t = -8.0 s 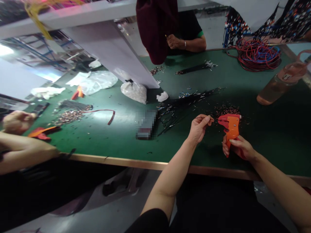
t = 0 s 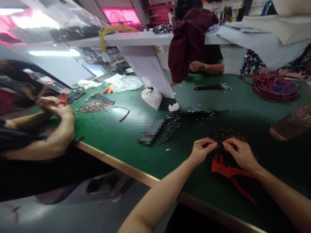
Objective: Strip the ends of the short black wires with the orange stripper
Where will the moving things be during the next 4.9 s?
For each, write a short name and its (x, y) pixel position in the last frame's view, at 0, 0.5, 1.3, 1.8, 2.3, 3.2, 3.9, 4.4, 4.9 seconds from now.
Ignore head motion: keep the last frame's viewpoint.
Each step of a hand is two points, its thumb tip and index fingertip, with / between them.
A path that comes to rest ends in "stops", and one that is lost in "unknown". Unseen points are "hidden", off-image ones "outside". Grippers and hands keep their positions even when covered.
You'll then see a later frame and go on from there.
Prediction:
orange wire stripper: (228, 172) (229, 170) (223, 146) (222, 152) (222, 153) (221, 156) (230, 150) (228, 151) (226, 150)
short black wire: (208, 143) (205, 137) (192, 129) (197, 135) (197, 136) (199, 138) (196, 133) (202, 140) (206, 146)
left hand: (218, 144)/(217, 145) (213, 135)/(212, 136) (198, 127)/(198, 129) (205, 135)/(205, 136) (205, 136)/(205, 138) (208, 137)/(207, 140) (205, 132)/(204, 134) (213, 142)/(212, 142) (220, 148)/(218, 148)
right hand: (222, 143)/(221, 147) (235, 177)/(235, 162) (222, 159)/(218, 153) (223, 167)/(216, 156) (220, 167)/(216, 161) (217, 167)/(217, 170) (226, 161)/(224, 155) (221, 163)/(222, 155) (221, 160)/(220, 153)

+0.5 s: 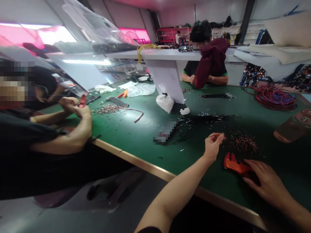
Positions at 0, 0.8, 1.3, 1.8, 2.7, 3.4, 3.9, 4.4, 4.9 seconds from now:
orange wire stripper: (239, 168) (234, 142) (234, 147) (234, 148) (234, 150) (242, 144) (239, 145) stops
short black wire: (217, 136) (204, 128) (210, 133) (211, 134) (211, 136) (209, 132) (215, 138) (219, 142) (220, 143)
left hand: (225, 133)/(222, 135) (210, 126)/(209, 129) (218, 132)/(216, 135) (219, 133)/(217, 136) (221, 134)/(219, 138) (217, 131)/(215, 133) (226, 138)/(223, 139) (232, 143)/(230, 145) (233, 145)/(232, 147)
right hand: (244, 175)/(243, 161) (233, 154)/(228, 150) (235, 161)/(227, 153) (233, 161)/(227, 158) (230, 161)/(229, 165) (238, 155)/(235, 152) (233, 157)/(232, 152) (232, 155)/(231, 151) (232, 153)/(232, 156)

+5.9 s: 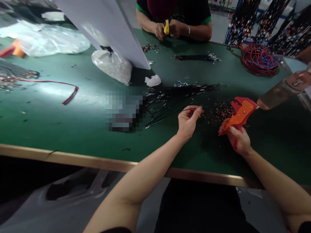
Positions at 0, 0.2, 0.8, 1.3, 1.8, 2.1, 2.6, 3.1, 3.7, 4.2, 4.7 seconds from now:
orange wire stripper: (241, 116) (250, 115) (260, 146) (282, 136) (288, 144) stops
short black wire: (191, 109) (178, 102) (164, 95) (168, 99) (169, 99) (169, 98) (171, 98) (170, 98) (163, 96) (164, 97) (167, 99)
pile of insulation scraps: (223, 113) (223, 113) (223, 113) (223, 113) (225, 114) (223, 114) (215, 116) (226, 120) (227, 117) (227, 117) (227, 114)
left hand: (204, 107)/(201, 109) (188, 97)/(187, 101) (171, 89)/(170, 96) (178, 94)/(172, 99) (178, 94)/(175, 99) (178, 93)/(176, 98) (180, 93)/(179, 97) (179, 93)/(179, 98) (170, 90)/(169, 95) (171, 91)/(172, 96) (175, 93)/(174, 98)
right hand: (229, 126)/(225, 123) (236, 123)/(232, 116) (259, 154)/(260, 141) (273, 138)/(277, 129) (233, 118)/(233, 107) (230, 110)/(230, 102) (206, 109)/(205, 101) (217, 105)/(213, 104) (180, 157)/(174, 139) (179, 141)/(175, 127) (212, 136)/(207, 123)

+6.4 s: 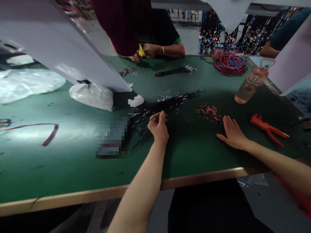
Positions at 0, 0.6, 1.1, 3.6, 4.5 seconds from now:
short black wire: (156, 116) (157, 116) (157, 116) (182, 123) (191, 123)
pile of insulation scraps: (211, 113) (208, 110) (206, 109) stops
left hand: (163, 111)/(163, 114) (164, 111)/(164, 114) (165, 112)/(164, 114) (189, 123)/(185, 125) (203, 123)/(198, 125)
right hand: (217, 135)/(222, 116) (188, 123)/(185, 113) (208, 121)/(204, 113) (209, 127)/(216, 131) (226, 127)/(227, 128)

